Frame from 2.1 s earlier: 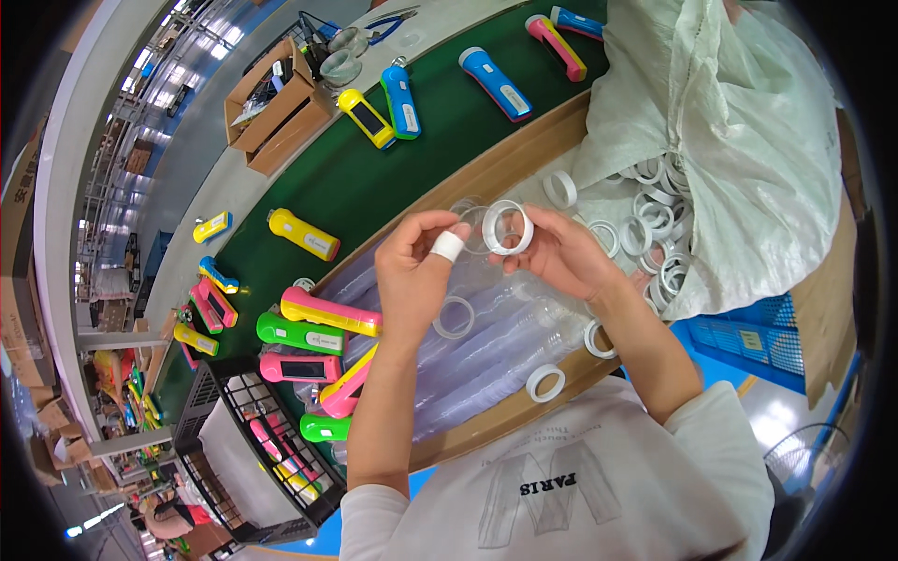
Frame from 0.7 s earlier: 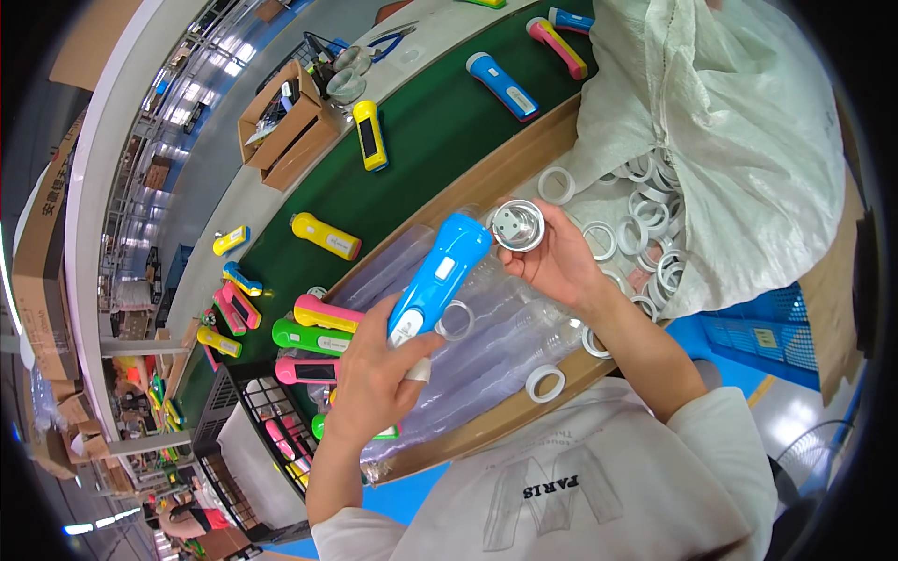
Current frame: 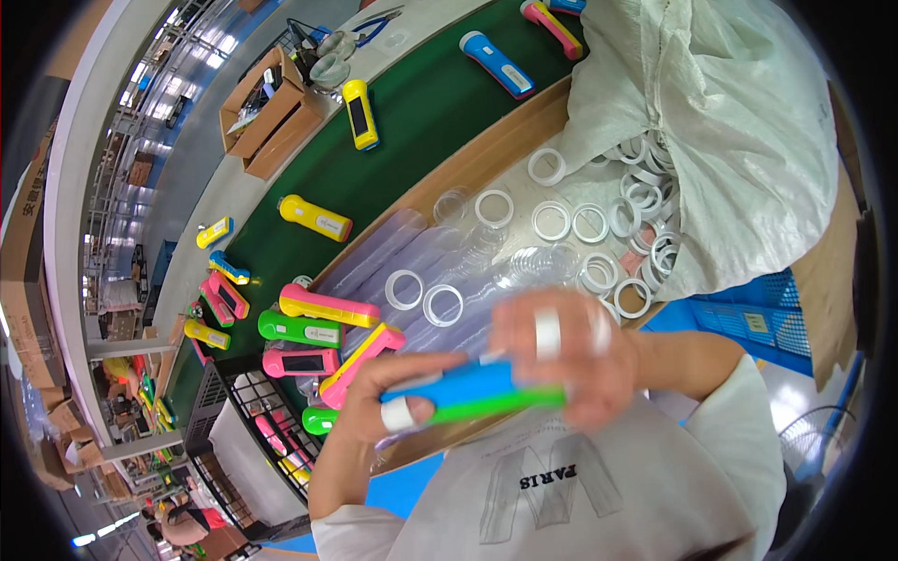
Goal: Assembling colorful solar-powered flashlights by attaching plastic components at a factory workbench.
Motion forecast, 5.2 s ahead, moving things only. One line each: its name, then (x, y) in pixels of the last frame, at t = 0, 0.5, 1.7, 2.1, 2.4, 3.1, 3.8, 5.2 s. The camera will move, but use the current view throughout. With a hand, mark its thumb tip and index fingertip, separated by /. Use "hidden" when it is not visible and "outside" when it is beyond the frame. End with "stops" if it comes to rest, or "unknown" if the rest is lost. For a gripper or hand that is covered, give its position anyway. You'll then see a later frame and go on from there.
blue and green flashlight: (477, 391) (503, 298) (512, 333) (500, 294) (512, 258) (501, 281) (432, 126) (432, 126)
white plastic ring: (522, 234) (537, 255) (539, 264) (517, 235) (519, 201) (535, 232) (432, 88) (432, 88)
white plastic ring: (546, 167) (546, 167) (546, 167) (546, 167) (546, 167) (546, 167) (544, 163) (517, 185)
left hand: (437, 418)/(449, 351) (475, 347)/(487, 314) (522, 398)/(552, 371) (518, 339)/(499, 310) (479, 294)/(514, 292) (516, 337)/(494, 300) (458, 217)/(464, 189) (323, 135)/(322, 127)
right hand: (568, 396)/(508, 338) (519, 226)/(498, 257) (565, 259)/(543, 253) (523, 225)/(523, 222) (535, 189)/(513, 193) (530, 243)/(545, 233) (533, 180)/(550, 179) (533, 157)/(504, 181)

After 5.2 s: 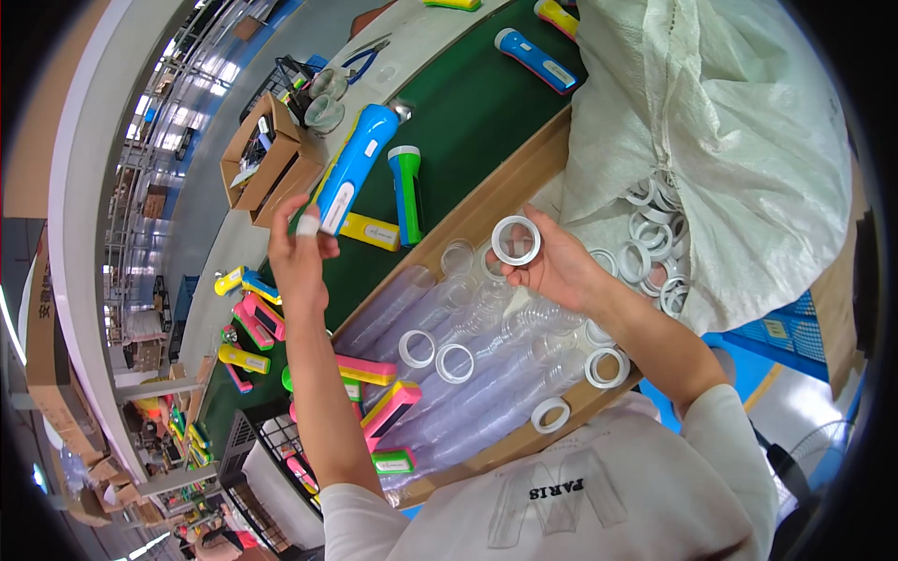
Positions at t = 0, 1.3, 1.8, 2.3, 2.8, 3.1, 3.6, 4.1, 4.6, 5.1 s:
blue and yellow flashlight: (351, 168) (453, 377) (460, 394) (492, 396) (492, 385) (490, 401) (521, 441) (501, 442) (420, 350) (454, 159)
white plastic ring: (515, 240) (506, 289) (496, 338) (536, 361) (529, 338) (508, 363) (512, 422) (497, 388) (408, 288) (483, 171)
clear plastic lens: (515, 240) hidden hidden hidden hidden hidden hidden hidden hidden (485, 171)
left hand: (312, 209)/(310, 198) (434, 418)/(432, 403) (457, 405)/(447, 365) (467, 418)/(482, 389) (481, 400)/(472, 370) (513, 411)/(464, 380) (558, 451)/(543, 421) (514, 461)/(547, 421) (398, 336)/(453, 322) (456, 270)/(450, 250)
right hand: (530, 205)/(502, 236) (527, 259)/(489, 257) (514, 317)/(488, 291) (512, 298)/(504, 335) (512, 279)/(497, 311) (524, 340)/(500, 301) (532, 408)/(536, 378) (543, 332)/(499, 332) (505, 296)/(513, 265) (501, 278)/(516, 262)

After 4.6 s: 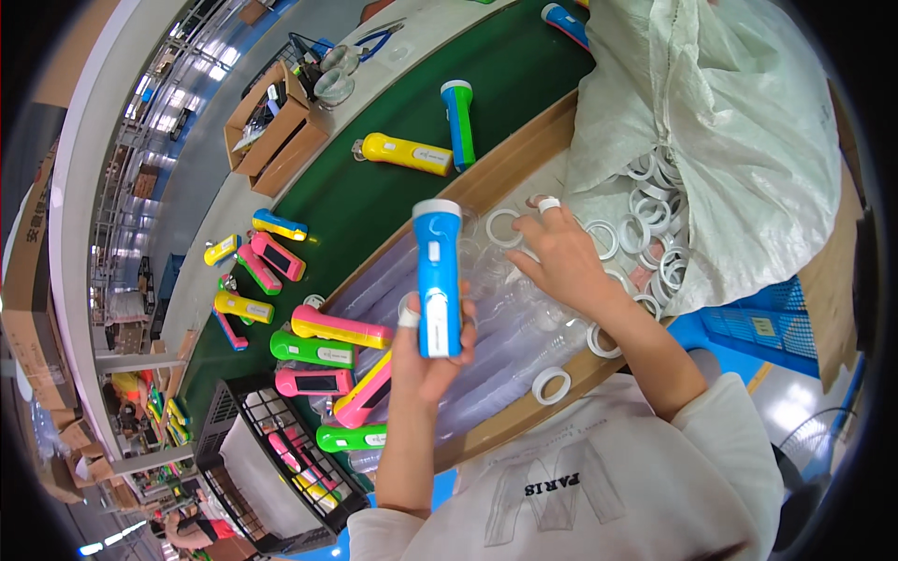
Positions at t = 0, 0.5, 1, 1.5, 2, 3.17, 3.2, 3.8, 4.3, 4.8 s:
blue and yellow flashlight: (439, 280) (485, 104) stops
yellow and pink flashlight: (406, 153) (406, 153) (406, 153) (416, 137) (426, 226) (488, 336) (491, 332) (493, 339) (517, 363) (521, 419)
white plastic ring: (436, 209) (533, 96) stops
white plastic ring: (505, 227) (512, 217) (514, 219) (523, 211) (522, 213) (510, 264) (513, 262) (537, 280) (526, 283) (540, 328)
clear plastic lens: hidden hidden (471, 236) (524, 210) (523, 212) hidden hidden hidden hidden (532, 329)
left hand: (402, 291)/(459, 281) (460, 235)/(455, 215) (453, 237)/(452, 229) (446, 143)/(436, 130) (396, 296)/(382, 273) (471, 384)/(465, 337) (473, 376)/(468, 335) (479, 385)/(467, 347) (490, 399)/(529, 370) (533, 461)/(567, 414)
right hand: (511, 258)/(519, 229) (507, 242)/(522, 228) (528, 189)/(514, 217) (546, 180)/(525, 207) (542, 184)/(510, 202) (527, 274)/(496, 262) (524, 260)/(497, 258) (515, 249)/(494, 279) (545, 281)/(508, 258) (549, 347)/(529, 320)

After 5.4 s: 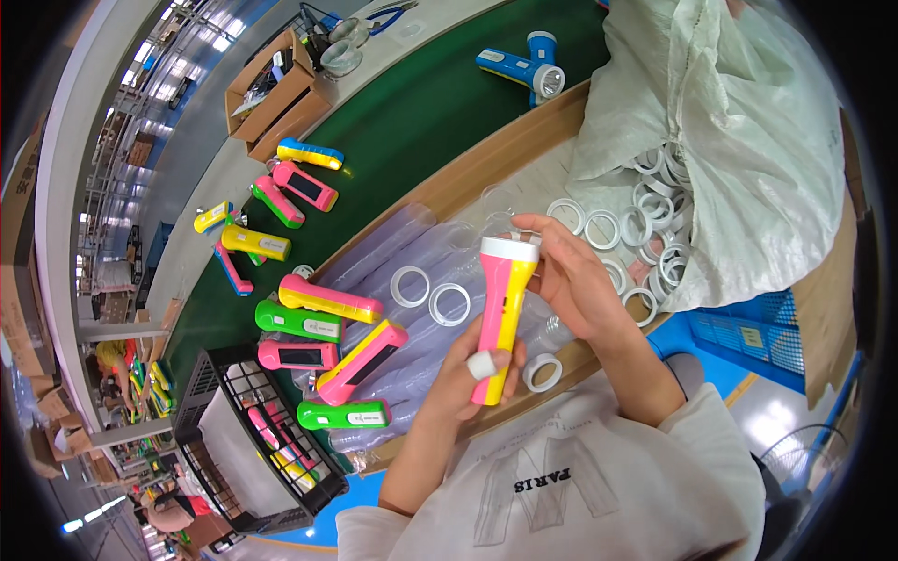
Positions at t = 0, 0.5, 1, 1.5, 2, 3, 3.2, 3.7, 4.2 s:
yellow and pink flashlight: (501, 323) (508, 77) stops
blue and yellow flashlight: (310, 154) (310, 154) (310, 154) (317, 138) (344, 199) (451, 332) (484, 368) (494, 340) (521, 295)
white plastic ring: (511, 248) (479, 53) stops
white plastic ring: (565, 217) (564, 216) (514, 219) (490, 214) (488, 219) (526, 281) (564, 338) hidden hidden
clear plastic lens: hidden hidden (468, 221) (494, 221) (488, 225) hidden hidden hidden hidden
left hand: (506, 354)/(515, 326) (497, 215)/(492, 178) (459, 207)/(457, 214) (366, 139)/(343, 133) (331, 249)/(339, 237) (390, 406)/(405, 326) (444, 411)/(455, 350) (469, 374)/(455, 322) (491, 341)/(494, 289)
right hand: (549, 227)/(516, 221) (556, 239)/(565, 214) (516, 247)/(513, 187) (499, 249)/(484, 186) (494, 256)/(483, 195) (520, 314)/(493, 246) (528, 400)/(493, 319) (536, 262)/(501, 261) (538, 225)/(522, 254)

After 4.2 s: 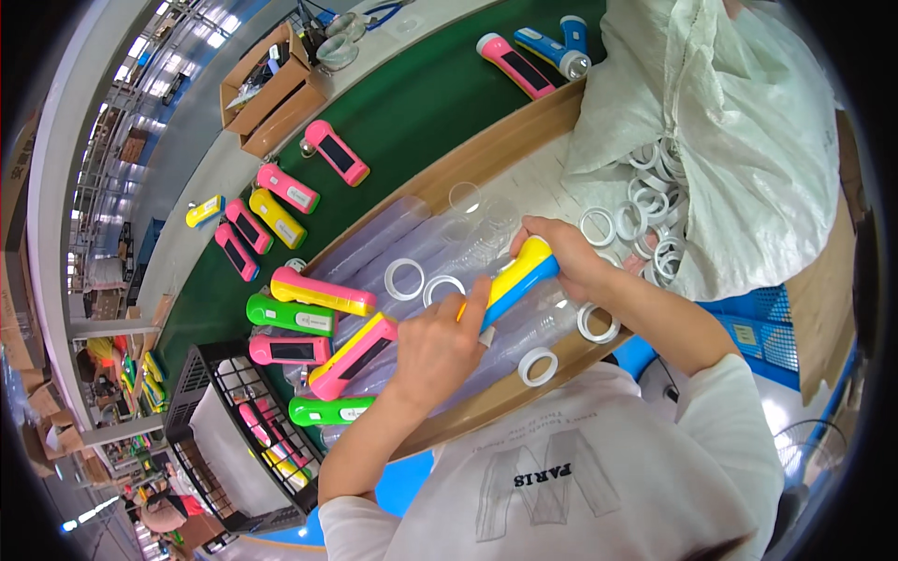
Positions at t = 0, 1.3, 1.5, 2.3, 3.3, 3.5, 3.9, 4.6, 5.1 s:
blue and yellow flashlight: (508, 285) (514, 337) (505, 321) (525, 302) (468, 91) (535, 52) stops
yellow and pink flashlight: (337, 153) (337, 153) (337, 153) (337, 153) (337, 153) (337, 153) (337, 153) (351, 131) (424, 255)
white plastic ring: hidden (528, 283) (526, 270) (554, 249) (451, 52) (515, 24) stops
white plastic ring: (598, 227) (598, 227) (598, 227) (598, 227) (585, 221) (555, 199) (499, 195) (503, 188) (491, 208)
clear plastic lens: hidden (541, 267) (540, 257) (556, 247) hidden hidden hidden hidden hidden
left hand: (480, 334)/(481, 281) (537, 380)/(525, 343) (514, 351)/(497, 318) (515, 346)/(495, 305) (456, 129)/(447, 138) (451, 209)/(444, 193) (476, 186)/(474, 181) (333, 158)/(329, 146) (379, 340)/(389, 324)
right hand: (524, 217)/(510, 245) (565, 286)/(556, 269) (541, 276)/(538, 246) (543, 251)/(551, 243) (571, 241)/(583, 217) (545, 223)/(552, 199) (501, 227)/(500, 161) (504, 223)/(497, 160) (488, 243)/(483, 167)

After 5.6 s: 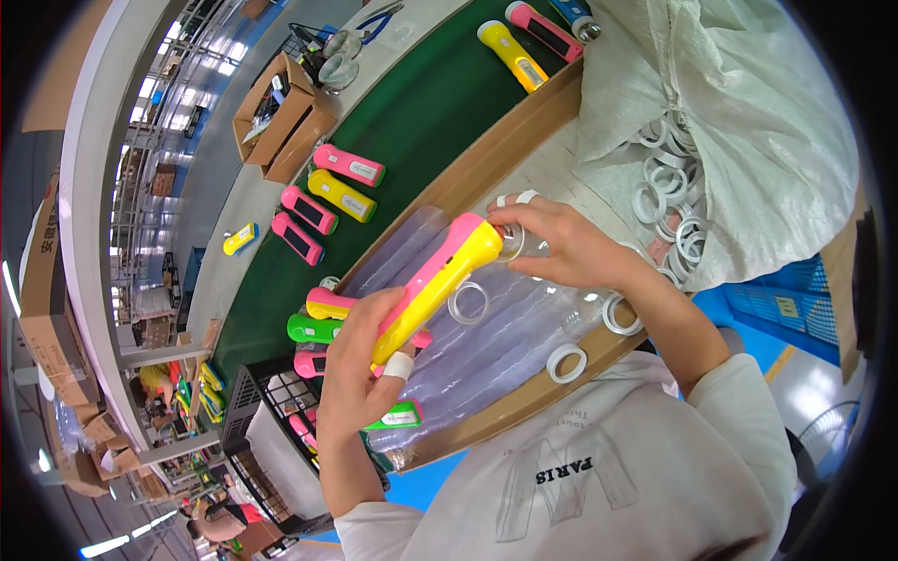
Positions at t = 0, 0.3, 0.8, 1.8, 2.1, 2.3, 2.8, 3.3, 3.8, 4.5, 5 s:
yellow and pink flashlight: (438, 288) (459, 335) (483, 305) (508, 309) (529, 312) (537, 311) (478, 132) (488, 50) stops
pink and green flashlight: (349, 165) (349, 165) (349, 165) (349, 165) (349, 165) (349, 165) (349, 165) (349, 165) (367, 131) (419, 214) (409, 295)
white plastic ring: (505, 237) (521, 296) (522, 267) (535, 236) (543, 241) (551, 234) (479, 73) (448, 38) stops
white plastic ring: hidden hidden hidden (650, 203) (650, 203) (650, 203) (628, 183) (568, 204) (504, 192) (520, 187) (507, 230)
clear plastic lens: hidden hidden hidden hidden hidden hidden hidden (501, 233) (510, 198) (519, 190) (508, 226)
left hand: (403, 348)/(398, 295) (443, 388)/(436, 322) (449, 348)/(468, 320) (463, 321)/(513, 314) (530, 343)/(533, 314) (507, 336)/(543, 319) (485, 153)/(469, 133) (482, 208)/(479, 197) (421, 131)/(402, 121) (381, 286)/(383, 268) (352, 357)/(368, 288)
right hand: (518, 264)/(495, 216) (519, 338)/(480, 276) (514, 222)/(484, 246) (552, 208)/(508, 205) (555, 210)/(522, 213) (555, 221)/(529, 218) (606, 213)/(619, 182) (569, 241)/(570, 197) (512, 230)/(504, 165) (514, 221)/(525, 145) (512, 262)/(507, 209)

